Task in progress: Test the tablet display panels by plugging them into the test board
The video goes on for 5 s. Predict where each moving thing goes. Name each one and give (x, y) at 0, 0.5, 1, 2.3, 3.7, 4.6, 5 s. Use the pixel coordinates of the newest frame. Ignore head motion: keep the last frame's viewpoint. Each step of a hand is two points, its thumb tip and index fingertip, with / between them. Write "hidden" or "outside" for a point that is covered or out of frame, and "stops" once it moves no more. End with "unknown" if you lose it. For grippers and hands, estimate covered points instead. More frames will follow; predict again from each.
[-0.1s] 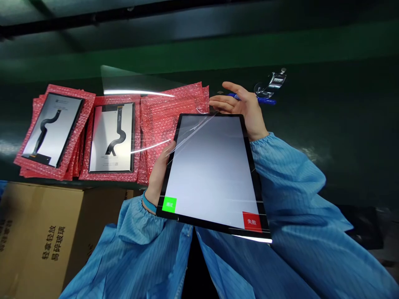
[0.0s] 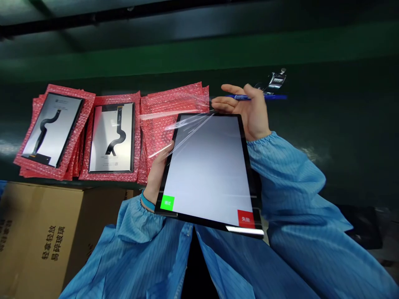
tablet display panel: (208, 171) (188, 154) (185, 154) (174, 162) (178, 144) (178, 144) (181, 147)
blue pen: (257, 97) (193, 161) (278, 144) (242, 99) (228, 137) (237, 131) (237, 131)
pink bubble wrap sleeve: (167, 129) (167, 129) (167, 129) (167, 129) (167, 129) (167, 129) (181, 147)
orange flex cable: hidden hidden hidden hidden (211, 136) (211, 123) (210, 124)
left hand: (175, 142)/(184, 138) (159, 140)/(171, 138) (151, 142)/(164, 142) unknown
right hand: (240, 83)/(222, 88) (180, 185)/(167, 149) (241, 134)/(240, 113) (204, 113)/(201, 99) (201, 138)/(204, 126) (209, 126)/(217, 119) (205, 131)/(216, 118)

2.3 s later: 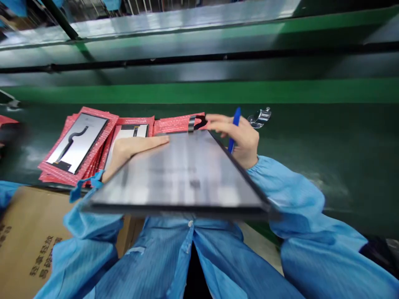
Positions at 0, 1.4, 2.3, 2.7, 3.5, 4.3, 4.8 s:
tablet display panel: (181, 174) (184, 160) (184, 160) (186, 163) (184, 161) (129, 158) (125, 155)
blue pen: (234, 130) (226, 157) (233, 153) (233, 152) (234, 151) (231, 147) (210, 170)
pink bubble wrap sleeve: (178, 126) (178, 126) (178, 126) (183, 162) (181, 161) (132, 159) (127, 153)
orange flex cable: hidden (212, 155) (212, 145) (211, 145) (212, 146) (210, 140) (182, 165)
right hand: (207, 137)/(205, 127) (204, 156)/(207, 147) (210, 147)/(217, 142) (207, 150)/(217, 141) (209, 151)/(217, 143) (208, 145)/(219, 136) (182, 161)/(192, 169)

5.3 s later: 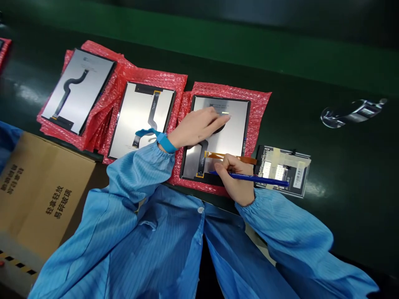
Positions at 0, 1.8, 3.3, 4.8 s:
tablet display panel: (215, 141) (215, 141) (215, 141) (237, 138)
blue pen: (251, 178) (317, 158) (284, 167) (246, 193)
orange flex cable: (226, 157) (307, 136) (263, 149) (307, 164)
right hand: (216, 162)/(227, 176) (297, 151)/(295, 147) (252, 149)/(270, 158) (225, 182)/(239, 164)

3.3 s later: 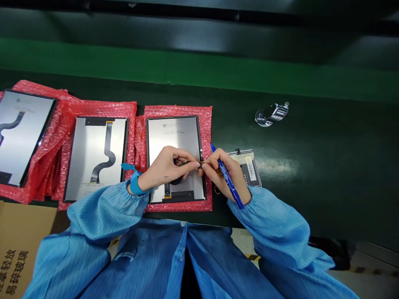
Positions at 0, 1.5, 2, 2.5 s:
tablet display panel: (176, 159) (185, 157) (187, 132) (162, 128)
blue pen: (227, 176) (197, 212) (235, 185) (260, 168)
orange flex cable: (206, 164) (225, 181) stops
left hand: (204, 165)/(198, 173) (157, 202)/(170, 197) (136, 153)/(140, 167) (132, 116)/(134, 114)
right hand: (201, 164)/(216, 170) (183, 202)/(179, 190) unknown

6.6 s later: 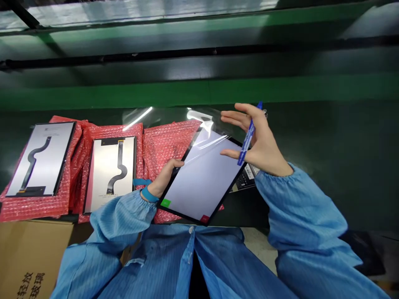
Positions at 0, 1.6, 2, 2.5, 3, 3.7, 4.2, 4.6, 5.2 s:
tablet display panel: (201, 174) (210, 181) (209, 180) (208, 176) (205, 166) (198, 162) (194, 159) (183, 137) (179, 239)
blue pen: (250, 135) (259, 137) (255, 137) (256, 136) (294, 143) (278, 167) (249, 167) (242, 169) (224, 150)
left hand: (186, 161)/(196, 162) (182, 154)/(191, 151) (182, 155)/(193, 151) (182, 155)/(190, 150) (178, 155)/(183, 157) (169, 153)/(175, 153) (165, 150)/(172, 150) (152, 145)/(157, 148) (148, 208)/(176, 202)
right hand: (219, 156)/(231, 109) (248, 124)/(239, 120) (240, 125)/(234, 122) (245, 121)/(236, 121) (272, 128)/(266, 120) (254, 155)/(250, 147) (238, 156)/(233, 157) (212, 165)/(217, 164) (207, 148)/(201, 124)

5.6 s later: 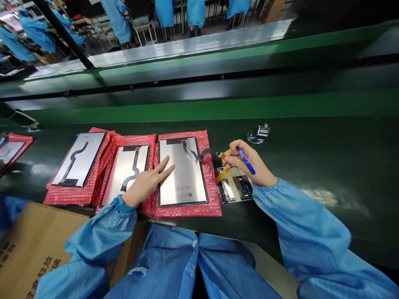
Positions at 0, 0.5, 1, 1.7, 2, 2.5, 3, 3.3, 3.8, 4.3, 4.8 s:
tablet display panel: (182, 170) (181, 172) (181, 172) (181, 172) (176, 173) (128, 174) (127, 166) stops
blue pen: (245, 159) (219, 181) (218, 182) (226, 178) (227, 177) (227, 176) (217, 191) (211, 200) (211, 198) (219, 186) (220, 170)
pink bubble wrap sleeve: (186, 173) (186, 173) (186, 173) (186, 173) (179, 175) (132, 175) (128, 166) stops
orange flex cable: (223, 157) (206, 176) (204, 177) (211, 174) (212, 173) (212, 169) (197, 187) (193, 189) (195, 188) (202, 195) (202, 169)
left hand: (153, 175)/(172, 165) (197, 178)/(201, 179) (196, 176)/(198, 178) (156, 172)/(156, 177) (157, 165)/(155, 162) (108, 167)/(106, 167) (179, 163)/(179, 158) (175, 162)/(176, 157) (175, 162)/(177, 156) (183, 160)/(181, 167) (185, 154)/(184, 158)
right hand: (221, 158)/(232, 151) (205, 177)/(212, 177) (203, 176)/(211, 176) (209, 172)/(215, 172) (209, 172)/(216, 172) (211, 170)/(216, 169) unknown

